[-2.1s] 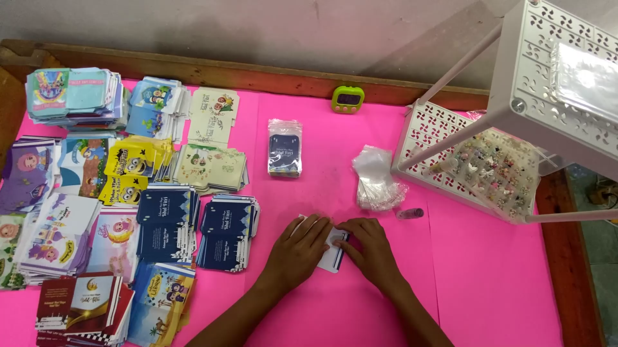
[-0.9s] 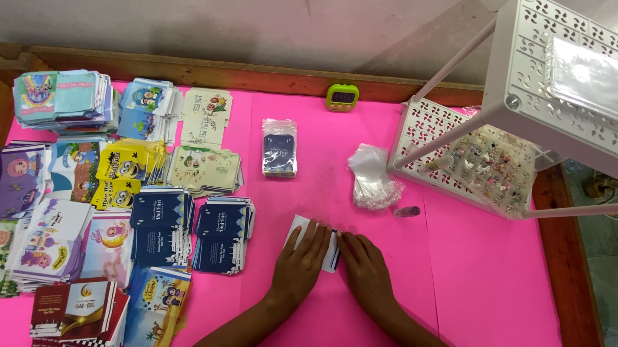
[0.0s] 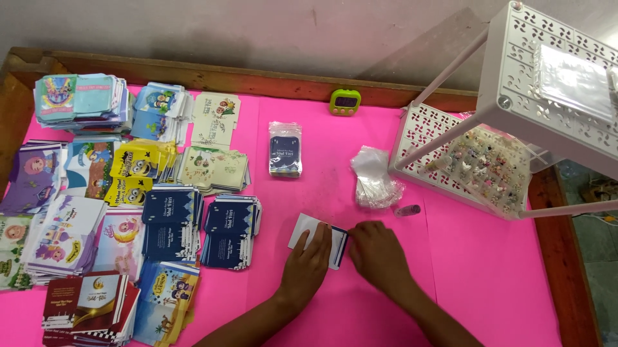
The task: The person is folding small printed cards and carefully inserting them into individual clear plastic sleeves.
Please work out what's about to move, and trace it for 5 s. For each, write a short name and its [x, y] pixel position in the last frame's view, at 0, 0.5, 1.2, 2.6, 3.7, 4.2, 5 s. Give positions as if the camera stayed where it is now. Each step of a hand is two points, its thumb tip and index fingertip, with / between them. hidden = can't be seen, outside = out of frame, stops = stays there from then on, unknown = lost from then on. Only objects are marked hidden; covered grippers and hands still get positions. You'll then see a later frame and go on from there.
navy blue printed card: [318, 241] [316, 240] [319, 240] [318, 213] [340, 211] [339, 211] [326, 216]
left hand: [318, 248]/[329, 230] [324, 248]/[332, 233] [320, 251]/[330, 228] [354, 278]/[357, 277] [327, 241]/[321, 244] [326, 238]/[326, 230] [326, 234]/[321, 230]
right hand: [354, 246]/[349, 235] [326, 221]/[339, 241] [352, 227]/[361, 244] [346, 222]/[343, 203] [337, 236]/[338, 243] [348, 227]/[340, 244] [354, 225]/[342, 218]

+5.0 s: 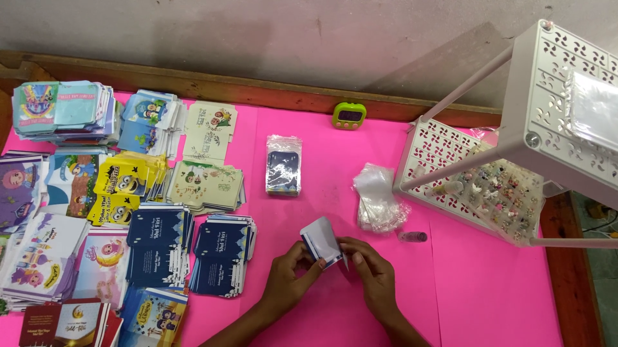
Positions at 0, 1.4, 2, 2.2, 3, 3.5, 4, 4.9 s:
navy blue printed card: [324, 243] [332, 249] [328, 245] [327, 245] [332, 257] [334, 260] [336, 264] [336, 265]
left hand: [324, 262]/[318, 258] [321, 258]/[320, 254] [314, 253]/[316, 247] [313, 252]/[316, 246] [317, 257]/[318, 254] [319, 260]/[321, 255] stops
right hand: [355, 255]/[342, 246] [343, 258]/[340, 255] [338, 262]/[338, 250] [336, 263]/[339, 248] [341, 262]/[344, 262] [343, 259]/[351, 265] [346, 258]/[354, 263] [351, 253]/[357, 264]

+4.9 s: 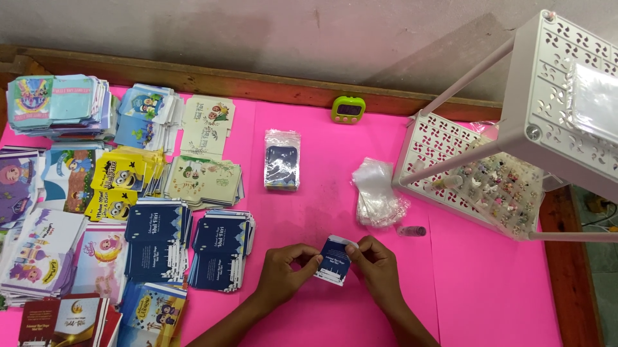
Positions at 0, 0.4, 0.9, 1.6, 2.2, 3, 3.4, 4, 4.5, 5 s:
navy blue printed card: [335, 260] [334, 256] [338, 267] [332, 281] [322, 266] [323, 256] [324, 256] [324, 270] [323, 270] [330, 278]
left hand: [320, 257]/[322, 256] [320, 257]/[320, 260] [324, 260]/[322, 261] [328, 264]/[324, 261] [311, 245]/[312, 250] [313, 247]/[316, 243] [311, 246]/[316, 242] [317, 252]/[318, 252] [315, 250]/[319, 255] [324, 261]/[327, 261]
right hand: [350, 248]/[356, 259] [345, 249]/[344, 256] [343, 251]/[334, 250] [329, 265]/[324, 264] [339, 263]/[331, 261] [345, 253]/[338, 251] [342, 254]/[338, 251] [335, 259]/[331, 257] [334, 263]/[333, 267] [329, 262]/[332, 264]

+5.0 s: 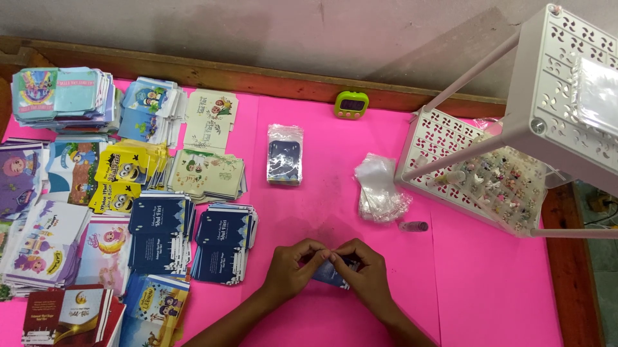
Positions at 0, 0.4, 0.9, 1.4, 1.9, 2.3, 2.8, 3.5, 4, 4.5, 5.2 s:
navy blue printed card: [332, 271] [320, 250] [337, 253] [332, 272] [323, 261] [324, 252] [341, 241] [330, 232] [340, 246] [338, 248] [331, 258]
clear plastic sleeve: hidden hidden hidden hidden hidden hidden hidden hidden [381, 190] [342, 208] [310, 227]
left hand: [326, 254]/[329, 254] [303, 234]/[305, 237] [337, 275]/[332, 257] [326, 253]/[324, 249] [312, 240]/[313, 240] [310, 236]/[309, 235] [322, 247]/[320, 242] [313, 240]/[311, 240] [321, 251]/[317, 234] [328, 257]/[318, 233] [303, 232]/[303, 233]
right hand: [332, 256]/[334, 257] [358, 248]/[355, 246] [346, 248]/[343, 245] [333, 259]/[324, 256] [342, 255]/[337, 257] [339, 253]/[339, 246] [332, 255]/[343, 236] [371, 234]/[377, 219] [368, 226]/[383, 201] [340, 252]/[347, 222] [331, 259]/[338, 242]

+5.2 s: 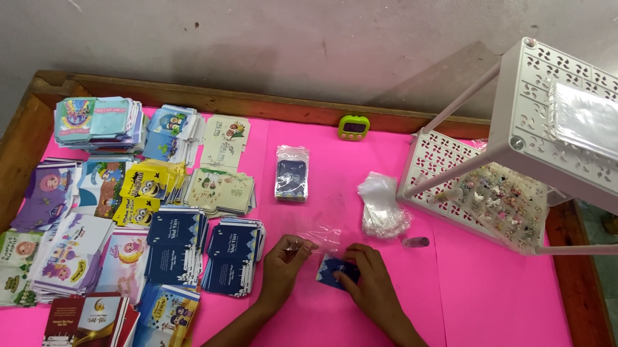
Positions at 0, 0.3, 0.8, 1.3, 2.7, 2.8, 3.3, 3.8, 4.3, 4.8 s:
navy blue printed card: [337, 273] [348, 261] [345, 262] [345, 263] [336, 253] stops
clear plastic sleeve: [317, 241] [317, 238] [309, 236] [332, 251] [342, 256] stops
left hand: [310, 246]/[310, 247] [309, 244]/[310, 246] [316, 250]/[315, 250] [324, 259]/[322, 252] [325, 261]/[321, 264] [325, 262]/[319, 265] [327, 264]/[323, 264] [329, 266]/[324, 268] [329, 265]/[326, 265] [323, 260]/[319, 262]
right hand: [337, 274]/[344, 258] [354, 259]/[360, 253] [353, 261]/[359, 254] [351, 261]/[354, 251] [347, 265]/[351, 266] [345, 266]/[350, 266] [347, 265]/[356, 270] [347, 265]/[351, 261] [350, 262]/[356, 266] [349, 264]/[357, 268]

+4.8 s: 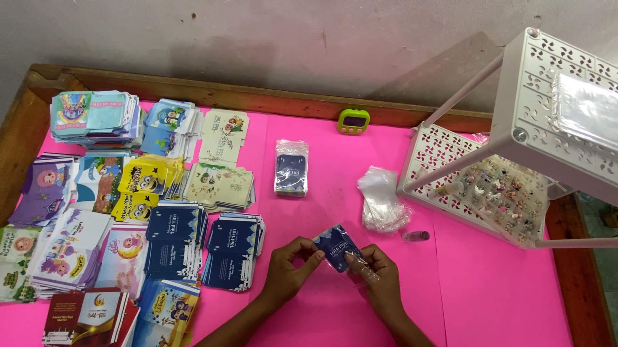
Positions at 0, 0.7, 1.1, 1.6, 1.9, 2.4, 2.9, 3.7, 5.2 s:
navy blue printed card: [338, 249] [323, 238] [343, 247] [339, 241] [339, 243] [356, 265] [358, 270] [339, 236] [345, 245]
clear plastic sleeve: [345, 253] [329, 234] [346, 239] [339, 231] [342, 235] [357, 260] [361, 263] [339, 227] [346, 239]
left hand: [323, 255]/[319, 256] [317, 253]/[307, 247] [323, 256]/[325, 249] [324, 255]/[323, 253] [325, 256]/[324, 256] [339, 277]/[336, 277] [340, 279]/[338, 278] [326, 256]/[323, 251] [330, 261]/[327, 260]
right hand: [349, 258]/[357, 263] [383, 249]/[364, 238] [348, 259]/[348, 258] [347, 258]/[346, 253] [346, 260]/[346, 256] [341, 263]/[347, 264] [358, 250]/[363, 244] [354, 254]/[350, 251] [342, 263]/[346, 254]

